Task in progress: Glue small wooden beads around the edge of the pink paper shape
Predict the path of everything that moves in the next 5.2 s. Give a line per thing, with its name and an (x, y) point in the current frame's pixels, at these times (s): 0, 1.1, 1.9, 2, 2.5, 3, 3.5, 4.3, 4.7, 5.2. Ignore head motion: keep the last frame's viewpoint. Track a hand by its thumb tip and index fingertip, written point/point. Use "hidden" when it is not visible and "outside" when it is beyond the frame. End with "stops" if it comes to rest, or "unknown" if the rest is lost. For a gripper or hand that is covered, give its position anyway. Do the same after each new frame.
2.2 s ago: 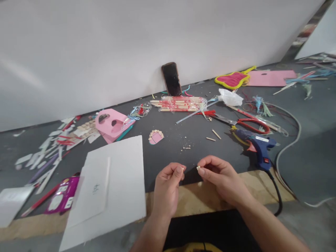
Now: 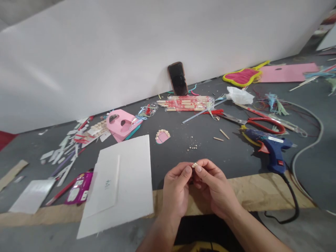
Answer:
cluster of glued wooden beads: (195, 165) (194, 169) (193, 169) (193, 170) stops
left hand: (191, 166)/(196, 167) (193, 167)/(196, 172) (191, 167)/(194, 172) (191, 167)/(195, 173) (192, 168)/(196, 174) (193, 170)/(196, 176) stops

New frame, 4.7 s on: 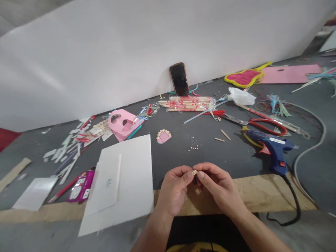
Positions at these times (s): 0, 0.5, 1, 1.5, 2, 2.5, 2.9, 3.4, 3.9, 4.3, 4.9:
blue hot glue gun: (275, 147) (275, 147) (275, 147) (275, 147) (275, 147) (275, 147) (275, 147) (278, 142) (252, 156) (235, 169) (230, 174)
cluster of glued wooden beads: (195, 172) (195, 172) (196, 171) (200, 168) stops
small wooden bead: hidden hidden hidden hidden hidden (188, 147) (188, 152) (189, 159) (189, 167) stops
left hand: (195, 171)/(197, 176) (195, 171)/(198, 177) (192, 171)/(196, 174) (183, 156)/(188, 151) (190, 147)/(193, 149) (186, 145)/(187, 148) (183, 155)/(182, 157) (186, 164)/(184, 165) (189, 165)/(188, 165) (188, 165)/(183, 161) (188, 164)/(182, 157)
right hand: (197, 171)/(193, 169) (198, 171)/(194, 171) (200, 171)/(196, 170) (204, 167)/(199, 167) (208, 167)/(202, 164) (240, 170)/(232, 163) (281, 156)/(285, 149) (270, 152)/(307, 136) (242, 166)/(242, 162) (234, 177)/(224, 179) (230, 185)/(222, 188)

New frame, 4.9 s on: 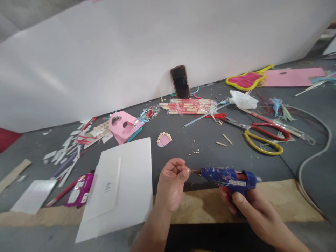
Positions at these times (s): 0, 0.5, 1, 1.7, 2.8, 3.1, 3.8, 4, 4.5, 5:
blue hot glue gun: (233, 181) (232, 182) (232, 182) (233, 183) (260, 156) (244, 153) (235, 159) stops
cluster of glued wooden beads: (202, 174) (202, 174) (202, 174) (202, 174) (202, 174) (202, 174) (200, 173) (200, 173) (192, 180) (193, 182)
small wooden bead: (189, 171) (190, 172) (189, 172) (189, 172) (180, 172) (182, 175) (186, 175) (187, 176) (190, 180) hidden
left hand: (189, 170)/(182, 162) (189, 171)/(183, 163) (189, 171)/(183, 163) (188, 170)/(183, 163) (179, 170)/(175, 164) (181, 173)/(176, 168) (185, 174)/(180, 168) (187, 174)/(182, 167) (191, 179)/(185, 170) (193, 181)/(186, 170)
right hand: (233, 194)/(224, 196) (232, 194)/(223, 195) (231, 195)/(224, 197) (232, 195)/(223, 199) (247, 163)/(248, 154) (243, 157)/(251, 140) (209, 171)/(203, 171) (204, 174)/(200, 173) (198, 182)/(192, 178) (199, 183)/(193, 180)

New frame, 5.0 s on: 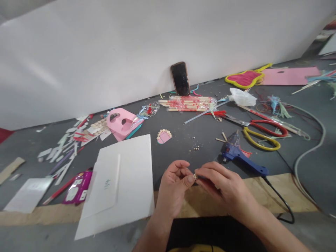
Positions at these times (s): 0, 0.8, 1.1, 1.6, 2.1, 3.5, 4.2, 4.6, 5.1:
cluster of glued wooden beads: (195, 176) (197, 179) (198, 178) (199, 178) (199, 179) (199, 180) stops

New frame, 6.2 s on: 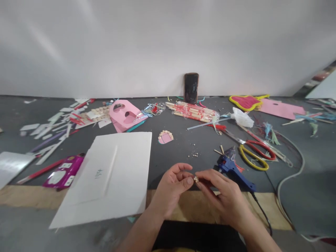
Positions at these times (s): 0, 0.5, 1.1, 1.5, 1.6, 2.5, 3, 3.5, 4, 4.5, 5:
cluster of glued wooden beads: (196, 179) (190, 175) (192, 180) (193, 181) (193, 181) (192, 182) (192, 182) (192, 183) (193, 184) stops
left hand: (194, 178)/(190, 168) (188, 173)/(185, 163) (190, 177)/(187, 167) (192, 179)/(186, 167) (192, 180)/(187, 167) (190, 179)/(185, 166) (191, 180)/(185, 167) stops
right hand: (200, 181)/(194, 179) (195, 177)/(189, 174) (197, 182)/(192, 179) (196, 184)/(190, 179) (195, 184)/(190, 177) (195, 184)/(190, 180) (195, 184)/(192, 181) (195, 185)/(191, 184) (195, 185)/(194, 189) (193, 184)/(194, 190) (195, 182)/(196, 188)

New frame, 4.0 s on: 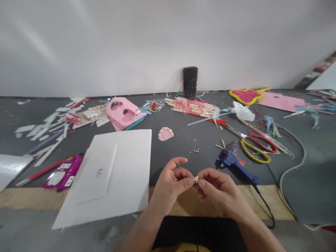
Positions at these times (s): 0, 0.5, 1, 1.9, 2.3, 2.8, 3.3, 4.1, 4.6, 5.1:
right hand: (198, 180)/(198, 184) (196, 179)/(197, 185) (199, 177)/(199, 184) (196, 178)/(198, 185) (195, 178)/(197, 184) (195, 177)/(197, 186) (195, 178)/(197, 186) (196, 180)/(196, 173) (194, 184)/(191, 180) (195, 183)/(192, 175)

